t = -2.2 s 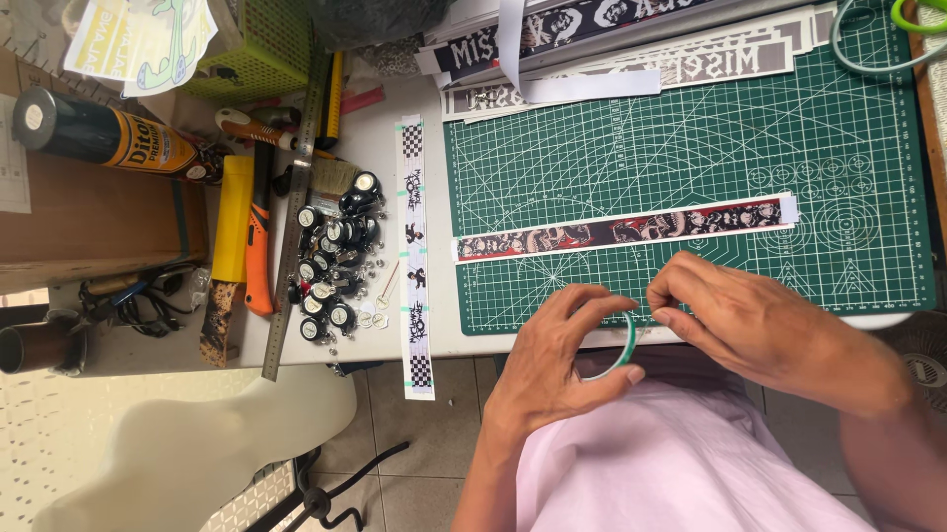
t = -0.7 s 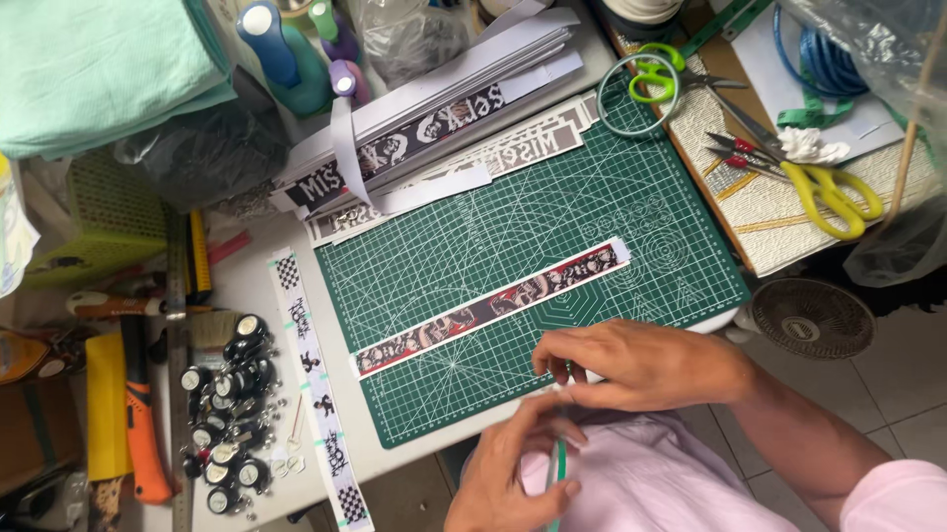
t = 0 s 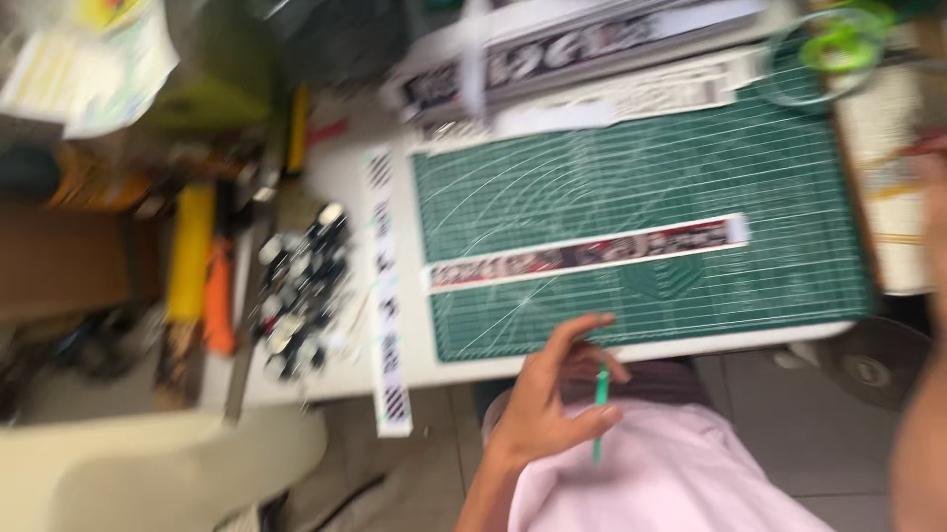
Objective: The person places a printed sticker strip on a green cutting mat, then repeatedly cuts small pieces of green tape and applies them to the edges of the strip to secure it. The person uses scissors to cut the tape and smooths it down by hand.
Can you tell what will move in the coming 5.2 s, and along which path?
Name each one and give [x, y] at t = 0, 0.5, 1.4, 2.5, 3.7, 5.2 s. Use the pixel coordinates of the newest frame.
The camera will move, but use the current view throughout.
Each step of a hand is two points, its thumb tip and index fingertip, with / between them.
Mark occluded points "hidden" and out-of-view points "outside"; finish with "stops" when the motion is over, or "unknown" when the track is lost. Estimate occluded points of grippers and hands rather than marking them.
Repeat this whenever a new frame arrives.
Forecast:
thin green tape roll: [599, 414] [579, 389] [588, 401] [588, 377] stops
red and black thread snips: [929, 145] [805, 219] [607, 336] [639, 318] [644, 306] [612, 330]
left hand: [614, 412]/[605, 318] [600, 387]/[580, 298] [613, 406]/[596, 314] [622, 400]/[562, 286] [624, 386]/[591, 323] [614, 397]/[586, 312]

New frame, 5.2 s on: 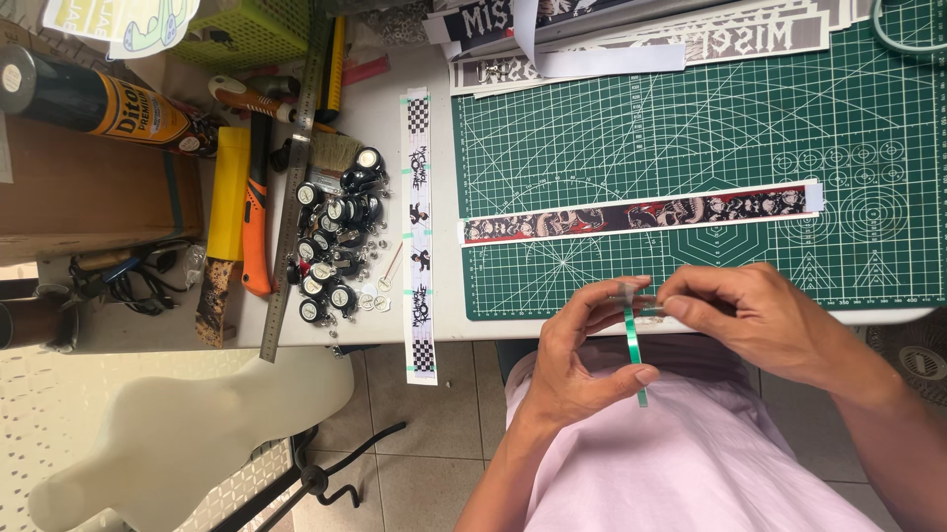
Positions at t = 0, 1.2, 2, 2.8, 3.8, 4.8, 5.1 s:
thin green tape roll: [635, 356] [636, 359] [612, 352] [599, 338] [602, 341] [603, 332] [608, 334]
red and black thread snips: [658, 306] [653, 305] hidden [846, 162] stops
left hand: [658, 377]/[634, 285] [660, 379]/[636, 288] [627, 366]/[604, 273] [620, 349]/[590, 265] [623, 354]/[593, 268] [643, 348]/[615, 268] [647, 353]/[621, 272]
right hand: [667, 305]/[661, 307] [649, 310]/[654, 317] [740, 254]/[712, 266] [682, 282]/[684, 251] [657, 300]/[658, 284] [675, 304]/[667, 285] [674, 306]/[669, 296]

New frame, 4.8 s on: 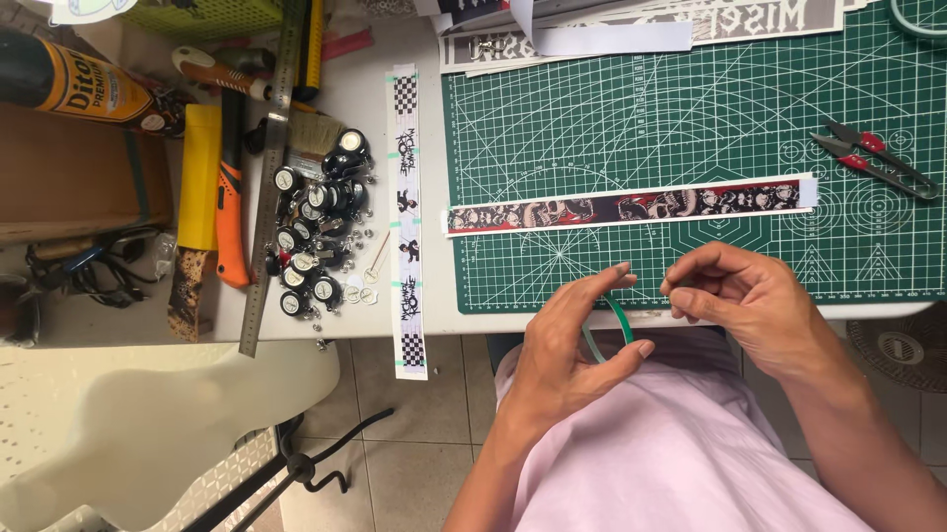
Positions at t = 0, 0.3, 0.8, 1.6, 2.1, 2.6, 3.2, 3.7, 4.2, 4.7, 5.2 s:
thin green tape roll: [607, 330] [612, 332] [611, 333] [569, 309] [546, 296] stops
left hand: [650, 349]/[622, 264] [654, 354]/[627, 268] [651, 357]/[624, 266] [600, 305]/[590, 241] [802, 293]/[808, 215] [792, 288]/[782, 210] stops
right hand: [680, 299]/[671, 279] [679, 301]/[674, 291] [676, 300]/[665, 283] [776, 257]/[770, 233] [847, 172]/[846, 160] [829, 176]/[831, 170] [821, 187]/[823, 179] [807, 186]/[803, 169] [797, 193]/[793, 186] [794, 187]/[804, 174] [782, 189]/[791, 168]

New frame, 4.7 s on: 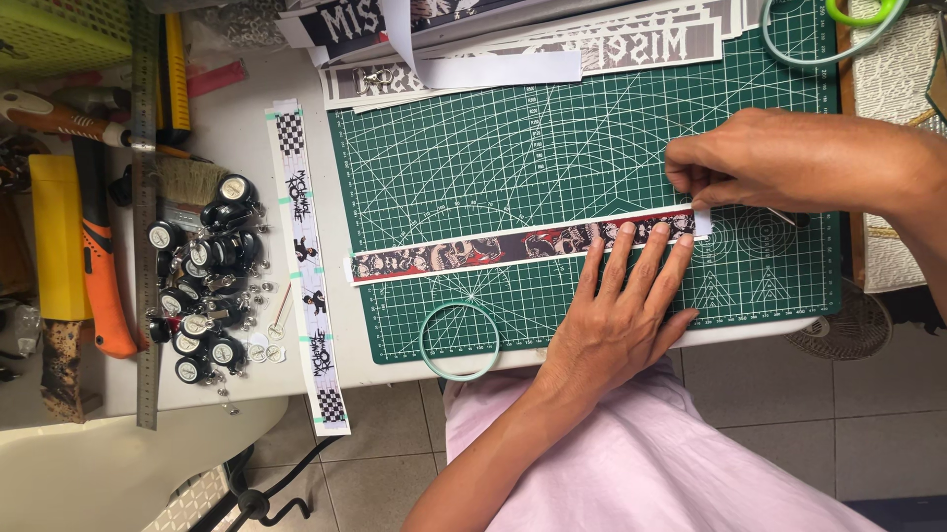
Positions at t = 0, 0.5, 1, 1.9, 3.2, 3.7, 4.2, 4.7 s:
left hand: [697, 316]/[688, 240] [696, 316]/[687, 240] [694, 315]/[685, 240] [696, 320]/[690, 243] [704, 320]/[686, 236] [669, 339]/[633, 272] [597, 360]/[539, 307] [560, 349]/[512, 304]
right hand: [693, 209]/[702, 193] [681, 213]/[689, 190] [676, 216]/[679, 179] [704, 212]/[711, 145] [740, 269]/[720, 229] [748, 239]/[743, 212] [611, 306]/[600, 282] [585, 303]/[596, 274]

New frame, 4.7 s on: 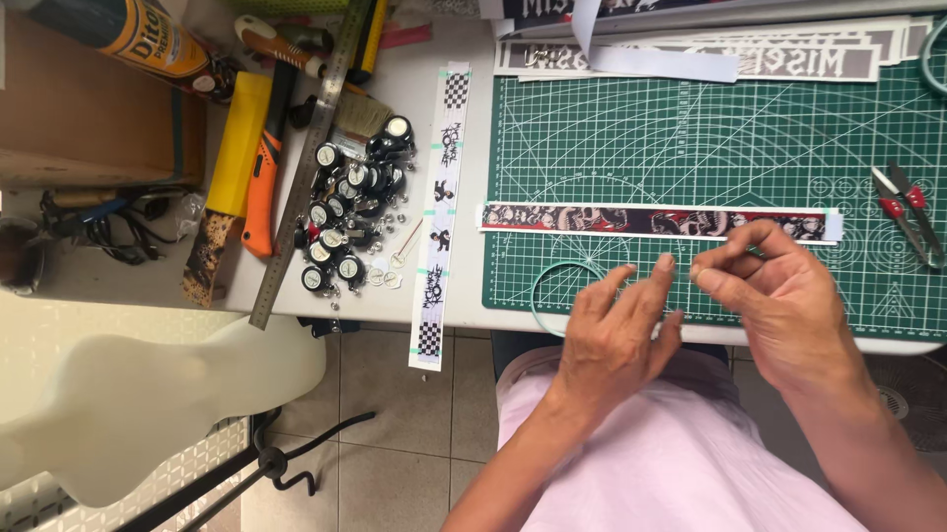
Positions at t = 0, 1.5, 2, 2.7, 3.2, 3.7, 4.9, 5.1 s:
thin green tape roll: [568, 299] [568, 299] [568, 299] [568, 299] [568, 299] [568, 299] [518, 277] [560, 273]
red and black thread snips: [907, 214] [907, 214] [907, 214] [907, 214] [907, 214] [907, 214] [823, 265] [812, 271]
left hand: [676, 312]/[652, 251] [682, 279]/[635, 225] [687, 279]/[640, 220] [685, 272]/[639, 212] [683, 269]/[639, 210] [677, 266]/[638, 204] [551, 303]/[541, 302] [572, 309]/[563, 307]
right hand: [711, 273]/[727, 248] [636, 201]/[651, 179] [635, 203]/[652, 183] [632, 200]/[650, 168] [644, 195]/[648, 168] [813, 220]/[816, 200] unknown

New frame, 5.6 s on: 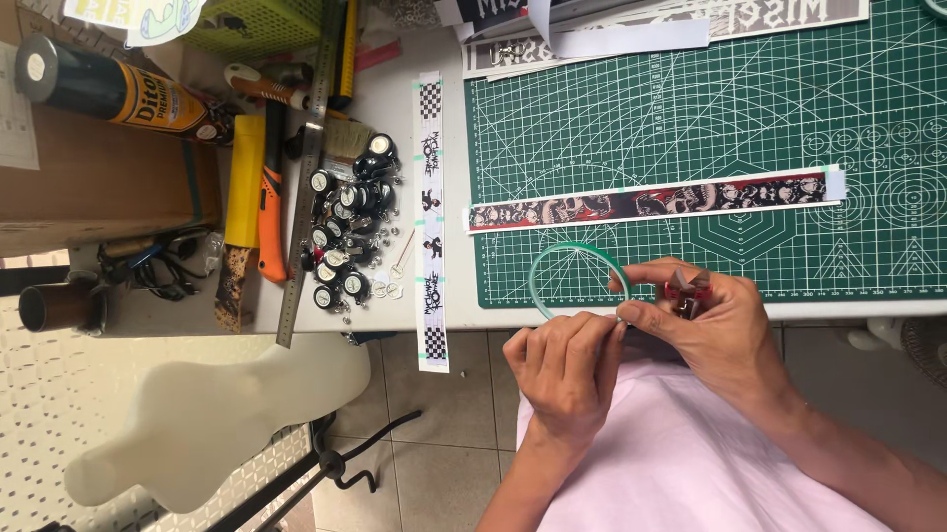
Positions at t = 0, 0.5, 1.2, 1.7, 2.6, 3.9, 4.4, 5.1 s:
thin green tape roll: [579, 284] [579, 288] [617, 335] [646, 320] [635, 345] [602, 374] [610, 380] [613, 380]
red and black thread snips: [687, 293] [699, 290] [687, 317] [715, 300] [701, 295] hidden [633, 315] [635, 317]
left hand: [619, 323]/[603, 319] [620, 325]/[606, 320] [665, 360]/[620, 278] [670, 345]/[642, 270] [666, 384]/[637, 282] [608, 384]/[616, 285] [616, 396]/[630, 293] [620, 400]/[632, 297]
right hand: [629, 309]/[626, 279] [638, 293]/[634, 277] [636, 304]/[640, 296] [667, 282]/[670, 274] [654, 284]/[658, 272] [695, 287]/[659, 320] [645, 317]/[644, 336] [643, 322]/[639, 340]

